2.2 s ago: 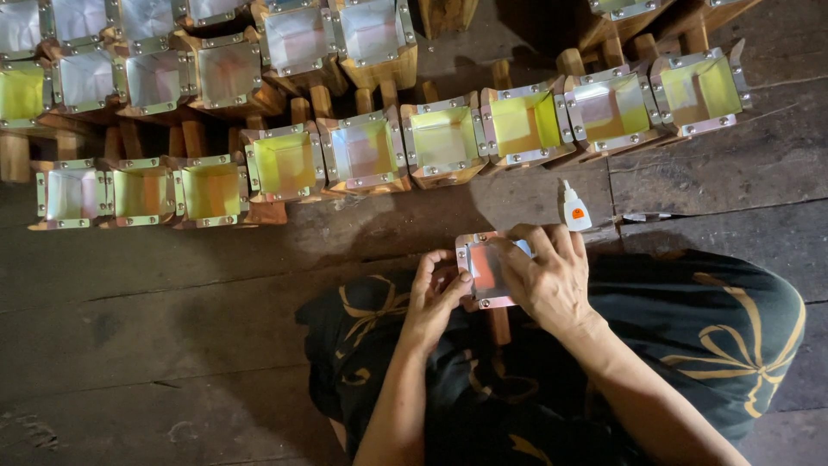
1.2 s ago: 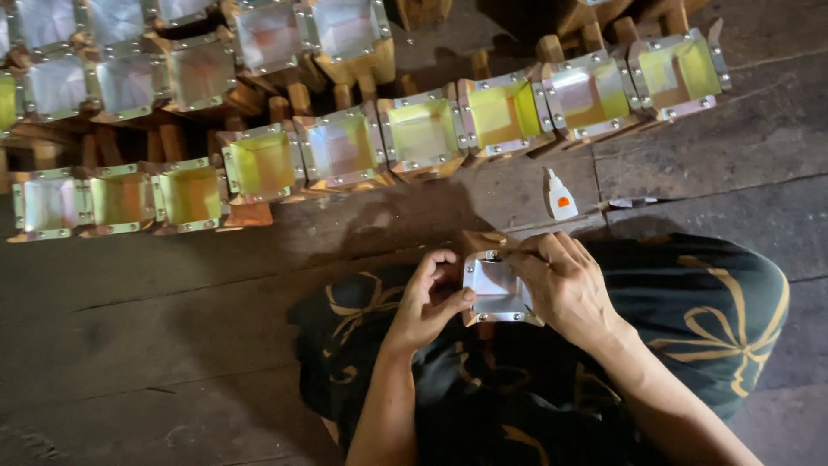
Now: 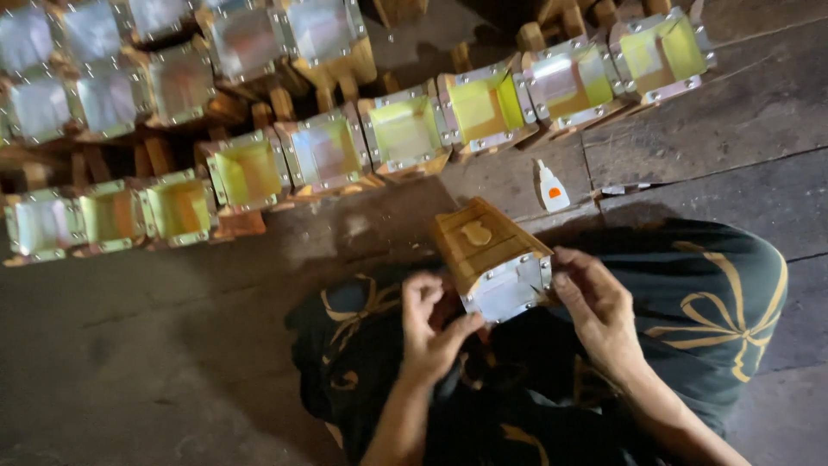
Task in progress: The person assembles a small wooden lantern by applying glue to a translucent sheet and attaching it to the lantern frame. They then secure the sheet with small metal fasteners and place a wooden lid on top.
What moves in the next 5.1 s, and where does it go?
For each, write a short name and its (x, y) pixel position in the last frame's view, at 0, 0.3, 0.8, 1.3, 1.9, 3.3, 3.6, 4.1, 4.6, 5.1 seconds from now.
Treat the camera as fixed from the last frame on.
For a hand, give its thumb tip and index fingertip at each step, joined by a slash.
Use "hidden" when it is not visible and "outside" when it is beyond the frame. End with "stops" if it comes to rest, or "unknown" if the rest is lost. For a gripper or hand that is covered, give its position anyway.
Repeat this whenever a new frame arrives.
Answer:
small wooden lantern with metal rim and translucent lining: (492, 261) (471, 257) (467, 263) (469, 268) (487, 260) (494, 237) (493, 239) (493, 242) (489, 248) (477, 257)
left hand: (479, 317)/(438, 284) (485, 322)/(436, 309) (499, 334)/(446, 327) (498, 334)/(448, 332) (504, 331)/(463, 310) (466, 226)/(468, 211) (463, 226)/(471, 210) (467, 235)/(482, 213) (468, 243)/(462, 215) (470, 274)/(440, 251)
right hand: (557, 276)/(552, 257) (529, 291)/(527, 256) (514, 284)/(523, 249) (510, 279)/(530, 251) (522, 249)/(542, 223) (528, 233)/(529, 220) (528, 238)/(526, 223) (514, 239)/(505, 219) (515, 243)/(515, 228) (509, 256)/(514, 247)

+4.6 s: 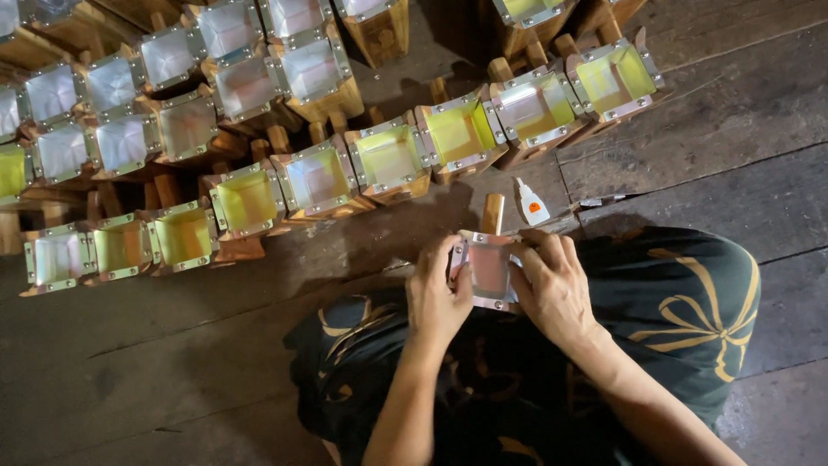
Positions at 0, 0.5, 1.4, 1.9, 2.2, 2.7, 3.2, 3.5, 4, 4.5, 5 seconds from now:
small wooden lantern with metal rim and translucent lining: (486, 269) (475, 279) (477, 302) (480, 307) (482, 306) (478, 284) (479, 282) (482, 281) (477, 277) (475, 281) (474, 283)
left hand: (467, 266)/(459, 239) (470, 295)/(440, 274) (446, 308)/(442, 284) (456, 322)/(452, 298) (454, 320)/(452, 297) (491, 332)/(442, 266) (459, 313)/(445, 287) (454, 304)/(444, 293) (457, 299)/(443, 280) (464, 302)/(450, 290) (466, 303)/(454, 283)
right hand: (512, 264)/(510, 249) (507, 276)/(511, 267) (506, 321)/(500, 296) (497, 341)/(506, 351) (497, 344)/(507, 355) (500, 324)/(489, 306) (507, 269)/(503, 255) (516, 261)/(515, 249) (514, 261)/(512, 245) (488, 270)/(482, 269) (464, 275)/(468, 275)

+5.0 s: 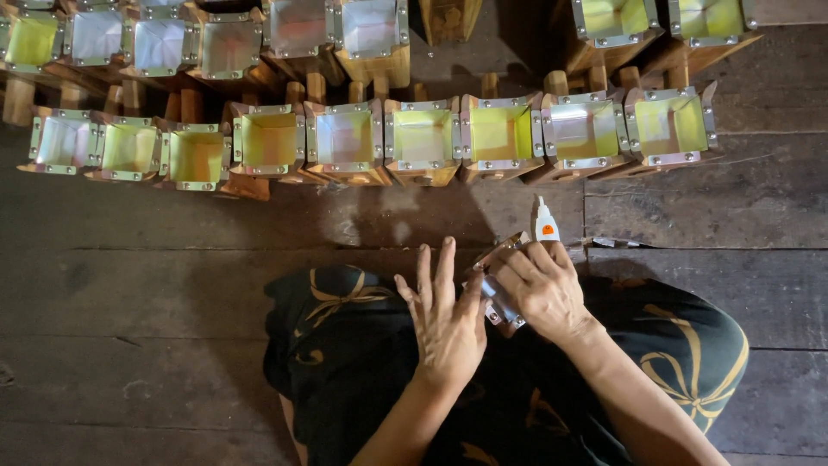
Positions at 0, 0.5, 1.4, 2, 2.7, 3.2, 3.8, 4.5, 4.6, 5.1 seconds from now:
small wooden lantern with metal rim and translucent lining: (501, 283) (509, 290) (501, 277) (523, 274) (515, 283) (514, 293) (519, 293) (517, 291) (517, 291) (520, 297)
left hand: (486, 300)/(482, 277) (483, 291)/(482, 284) (479, 272)/(478, 278) (497, 279)/(497, 281) (489, 278)/(494, 283) (492, 280)/(494, 288) (505, 285)/(501, 296) (498, 288)/(500, 292) (500, 288)/(501, 291) (512, 282)/(516, 278)
right hand: (492, 273)/(497, 274) (527, 269)/(537, 257) (521, 261)/(529, 254) (561, 274)/(561, 263) (517, 264)/(507, 250) (508, 271)/(504, 267) (526, 275)/(528, 272) (521, 268)/(520, 266) (521, 265)/(523, 267) (517, 279)/(516, 281)

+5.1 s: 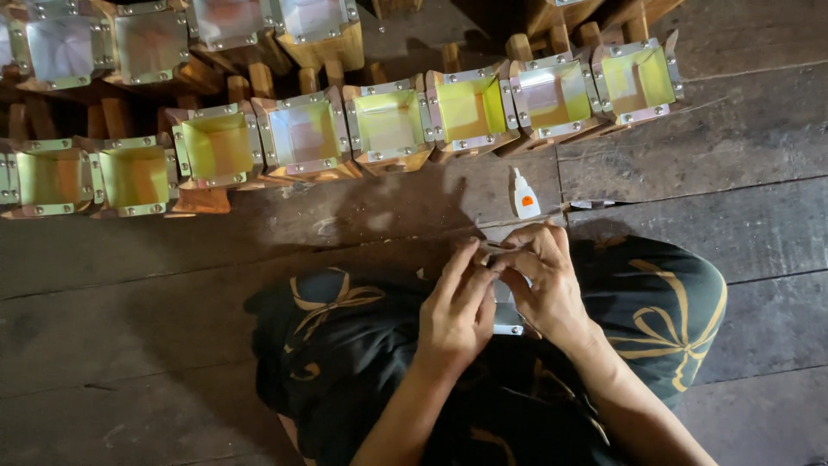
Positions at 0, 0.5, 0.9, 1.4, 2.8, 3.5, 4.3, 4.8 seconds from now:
small wooden lantern with metal rim and translucent lining: (501, 287) (500, 285) (495, 283) (484, 279) (481, 264) (487, 265) (489, 274) (497, 282)
left hand: (491, 275)/(494, 270) (487, 271)/(491, 271) (471, 266)/(467, 271) (466, 272)/(452, 276) (459, 272)/(455, 284) (454, 259)/(467, 238) (449, 284)/(462, 275) (462, 304)/(469, 289)
right hand: (494, 266)/(494, 269) (488, 271)/(489, 267) (516, 307)/(528, 266) (513, 270)/(503, 261) (488, 264)/(491, 258) (467, 278)/(469, 266) (477, 287)/(490, 277) (525, 288)/(529, 272)

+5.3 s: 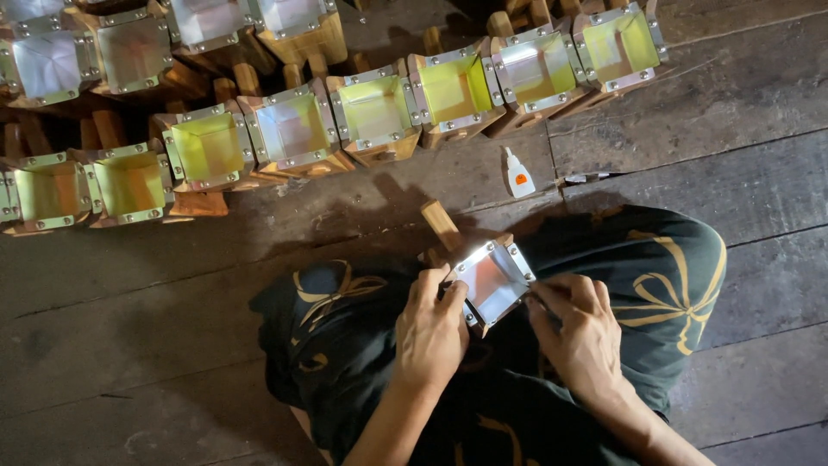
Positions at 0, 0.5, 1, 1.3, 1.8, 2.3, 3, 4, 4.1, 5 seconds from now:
small wooden lantern with metal rim and translucent lining: (489, 282) (487, 281) (484, 268) (481, 270) (476, 273) (472, 266) (472, 263) (477, 267) (480, 266) (496, 267)
left hand: (446, 305)/(459, 291) (447, 313)/(459, 292) (460, 293)/(461, 283) (456, 292)/(455, 294) (453, 297)/(450, 290) (454, 294)/(452, 286) (455, 293)/(454, 283) (444, 293)/(455, 294) (453, 296)/(454, 286) (467, 295)/(469, 286)
right hand: (534, 306)/(532, 284) (530, 303)/(532, 281) (520, 278)/(526, 255) (515, 298)/(527, 254) (506, 272)/(495, 243) (490, 279)/(493, 247) (487, 271)/(492, 245) (480, 306)/(484, 280) (485, 293)/(501, 302) (484, 298)/(484, 296)

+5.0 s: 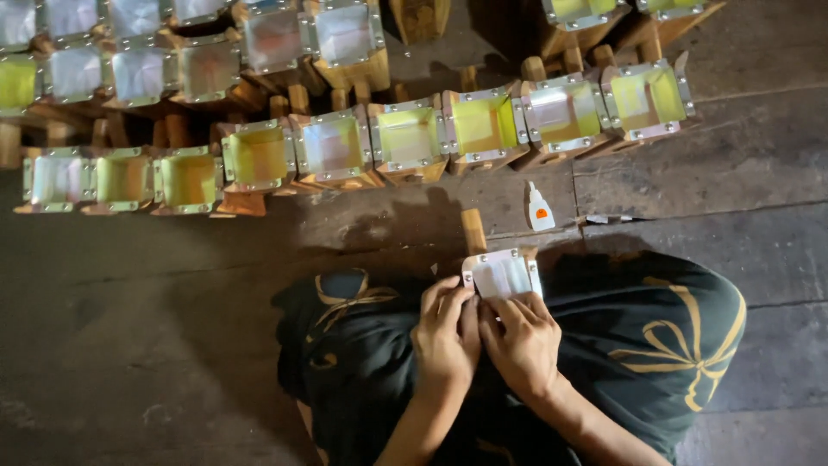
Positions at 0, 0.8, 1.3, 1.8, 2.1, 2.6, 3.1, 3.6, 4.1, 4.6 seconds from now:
small wooden lantern with metal rim and translucent lining: (499, 278) (479, 294) (478, 298) (484, 301) (484, 300) (486, 301) (500, 306) (489, 309) (489, 308) (505, 311)
left hand: (468, 300)/(471, 292) (457, 302)/(453, 292) (463, 300)/(454, 295) (461, 304)/(456, 300) (464, 302)/(456, 298) (466, 305)/(461, 301) (499, 328)/(485, 306) (452, 294)/(474, 272) (461, 294)/(479, 292) (467, 317)/(468, 297)
right hand: (486, 307)/(486, 305) (501, 290)/(494, 278) (492, 289)/(482, 281) (490, 293)/(484, 283) (488, 289)/(486, 281) (487, 292)/(490, 285) (480, 296)/(489, 294) (474, 300)/(483, 302) (486, 306)/(494, 298) (552, 303)/(554, 285)

